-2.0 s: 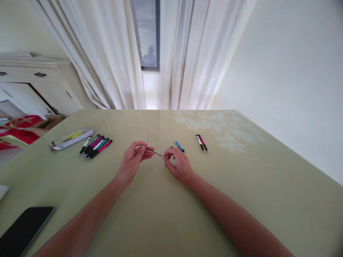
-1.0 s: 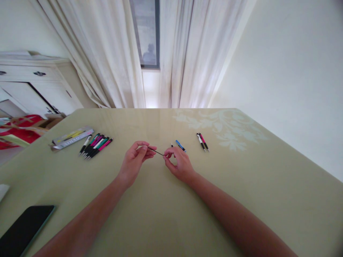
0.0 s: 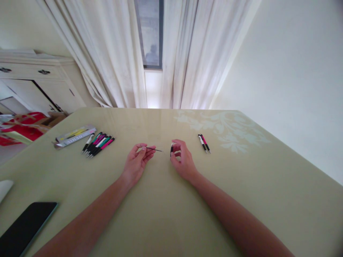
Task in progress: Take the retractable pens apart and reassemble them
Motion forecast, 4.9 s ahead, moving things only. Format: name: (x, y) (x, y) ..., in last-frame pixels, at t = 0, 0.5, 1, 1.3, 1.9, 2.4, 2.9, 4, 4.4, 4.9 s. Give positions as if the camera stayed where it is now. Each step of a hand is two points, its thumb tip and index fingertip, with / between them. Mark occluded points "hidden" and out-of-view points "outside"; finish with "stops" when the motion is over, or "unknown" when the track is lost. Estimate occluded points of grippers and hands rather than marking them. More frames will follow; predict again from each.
blue pen barrel: (183, 146) (183, 146) (183, 146) (183, 146) (178, 146) (174, 146) (165, 153) (169, 157) stops
black grip section of blue pen: (171, 149) (169, 149) (167, 149) (164, 152) (161, 159) (149, 155) (150, 160) (155, 157) (157, 153) (158, 155)
thin ink refill: (151, 148) (152, 148) (151, 148) (151, 149) (150, 150) (158, 149) hidden hidden hidden hidden
left hand: (148, 147)/(146, 147) (148, 147)/(145, 147) (147, 146)/(145, 146) (149, 148)/(148, 147) (156, 152)/(157, 150) (157, 153)/(158, 153) (160, 158)/(158, 155) (159, 157)/(158, 153) (156, 154)/(155, 150) (155, 153)/(153, 150)
right hand: (173, 154)/(171, 143) (173, 149)/(172, 146) (172, 151)/(171, 148) (167, 154)/(167, 152) (170, 150)/(171, 149) (176, 147)/(172, 145) (169, 154)/(163, 154) (168, 153)/(167, 162) stops

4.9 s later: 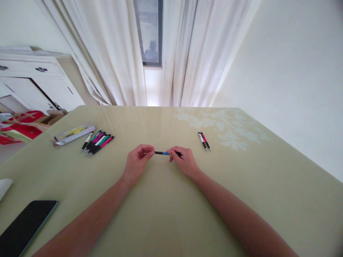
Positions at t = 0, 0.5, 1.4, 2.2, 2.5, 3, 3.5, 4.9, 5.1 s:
blue pen barrel: (171, 153) (172, 152) (173, 151) (175, 149) (182, 138) (207, 138) stops
black grip section of blue pen: (158, 153) (159, 151) (160, 151) (163, 153) (172, 148) (210, 145) stops
pink pen barrel: (108, 141) (108, 141) (108, 141) (108, 141) (108, 141) (109, 140) (149, 147) (165, 152) (164, 153)
black grip section of pink pen: (97, 149) (97, 149) (97, 149) (97, 149) (97, 149) (117, 151) (137, 152) (152, 155) (152, 155)
left hand: (155, 151)/(153, 148) (154, 149)/(154, 146) (155, 151)/(156, 152) (159, 155)/(159, 153) (154, 149)/(154, 144) (109, 145)/(108, 143) (148, 149)/(149, 149) (154, 154)/(153, 156) (155, 154)/(154, 155)
right hand: (168, 151)/(168, 158) (169, 149)/(168, 154) (171, 147)/(170, 153) (171, 149)/(172, 147) (181, 137)/(179, 141) (209, 136)/(209, 137) (160, 156)/(160, 144) (165, 155)/(161, 154) (165, 154)/(162, 154)

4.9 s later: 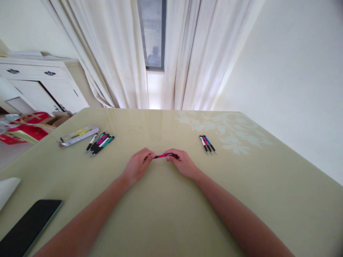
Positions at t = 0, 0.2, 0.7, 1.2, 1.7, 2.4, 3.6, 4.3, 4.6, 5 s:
pink pen barrel: (167, 155) (166, 155) (166, 155) (167, 154) (175, 148) (175, 151) (177, 148) (176, 146) stops
black grip section of pink pen: (154, 157) (154, 157) (155, 157) (156, 156) (151, 155) (149, 159) hidden (152, 155) (158, 161) (162, 162)
left hand: (156, 156)/(155, 158) (156, 157)/(156, 158) (156, 157)/(157, 159) (154, 156)/(159, 156) (153, 154)/(155, 155) (157, 157)/(155, 159) (158, 160)/(162, 159) (156, 156)/(159, 156) (163, 162)/(163, 160) (162, 161)/(163, 162)
right hand: (167, 157)/(163, 156) (167, 157)/(163, 156) (168, 156)/(164, 155) (170, 154)/(164, 151) (175, 149)/(171, 146) (171, 153)/(171, 150) (177, 151)/(175, 151) (170, 153)/(170, 152) (164, 160)/(165, 160) (163, 163)/(163, 163)

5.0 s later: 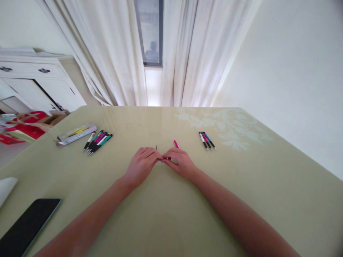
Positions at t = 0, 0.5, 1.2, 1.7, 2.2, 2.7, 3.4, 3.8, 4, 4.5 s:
black grip section of pink pen: (160, 159) (162, 159) (152, 154) (163, 149) (168, 148) (167, 146) stops
thin ink refill: (156, 148) (156, 148) (156, 148) (156, 148) (156, 148) (156, 148) (157, 158) (150, 152) (146, 148) (150, 149)
left hand: (161, 158)/(162, 159) (159, 158)/(161, 160) (157, 154)/(157, 152) (159, 155)/(158, 145) (157, 154)/(159, 152) (154, 151)/(154, 152) (159, 157)/(159, 157) (155, 151)/(158, 150) (150, 147)/(152, 146) (151, 147)/(146, 146)
right hand: (162, 160)/(162, 160) (164, 161)/(162, 162) (166, 156)/(166, 155) (166, 155)/(168, 156) (170, 153)/(173, 156) (170, 152)/(171, 152) (166, 155)/(165, 156) stops

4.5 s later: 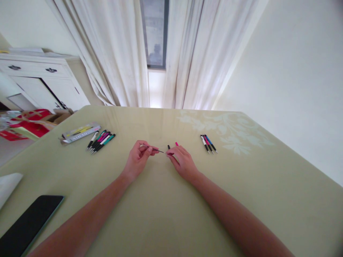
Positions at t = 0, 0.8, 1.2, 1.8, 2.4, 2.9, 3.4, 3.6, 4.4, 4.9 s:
pink pen barrel: (177, 144) (177, 144) (177, 144) (177, 144) (177, 144) (177, 144) (177, 144) (179, 149) (172, 148) (169, 152)
black grip section of pink pen: (169, 147) (169, 147) (169, 147) (169, 150) (167, 148) (163, 152) (165, 156) (160, 156) (147, 155) (152, 156)
thin ink refill: (154, 149) (155, 151) (159, 154) (154, 147) (152, 147) (152, 152) (150, 148) (149, 147) (156, 149) hidden
left hand: (153, 148)/(148, 147) (153, 148)/(149, 149) (159, 155)/(157, 155) (150, 148)/(153, 147) (148, 148)/(151, 147) (157, 153)/(156, 149) (158, 153)/(160, 151) (157, 149)/(156, 144) (156, 150)/(157, 151) (161, 155)/(159, 154)
right hand: (169, 155)/(166, 155) (170, 155)/(167, 155) (169, 156)/(167, 156) (171, 153)/(170, 150) (173, 151)/(169, 148) (170, 154)/(166, 153) (168, 159)/(166, 157) (174, 150)/(174, 146) (175, 149)/(172, 146) (172, 151)/(171, 148)

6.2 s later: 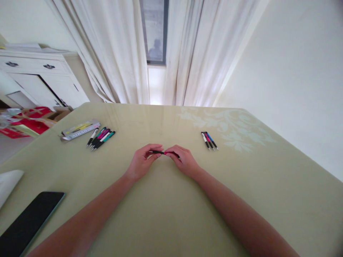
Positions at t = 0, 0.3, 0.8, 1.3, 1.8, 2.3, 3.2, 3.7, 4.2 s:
pink pen barrel: (171, 153) (172, 152) (173, 150) (173, 149) (174, 149) (175, 149) (176, 148) (179, 146) (177, 148)
black grip section of pink pen: (158, 152) (160, 150) (161, 149) (161, 148) (161, 149) stops
left hand: (161, 154)/(162, 148) (157, 148)/(159, 146) (157, 148)/(157, 147) (157, 148)/(155, 143) (156, 147)/(157, 150) (158, 149)/(158, 149) (159, 149)/(161, 153) (161, 151)/(161, 151) (159, 150)/(161, 154)
right hand: (168, 154)/(164, 153) (168, 153)/(165, 153) (169, 150)/(166, 151) (170, 149)/(168, 150) (170, 148)/(169, 149) (171, 148)/(171, 148) (172, 147)/(176, 146) (175, 144)/(178, 142) (172, 147)/(176, 145)

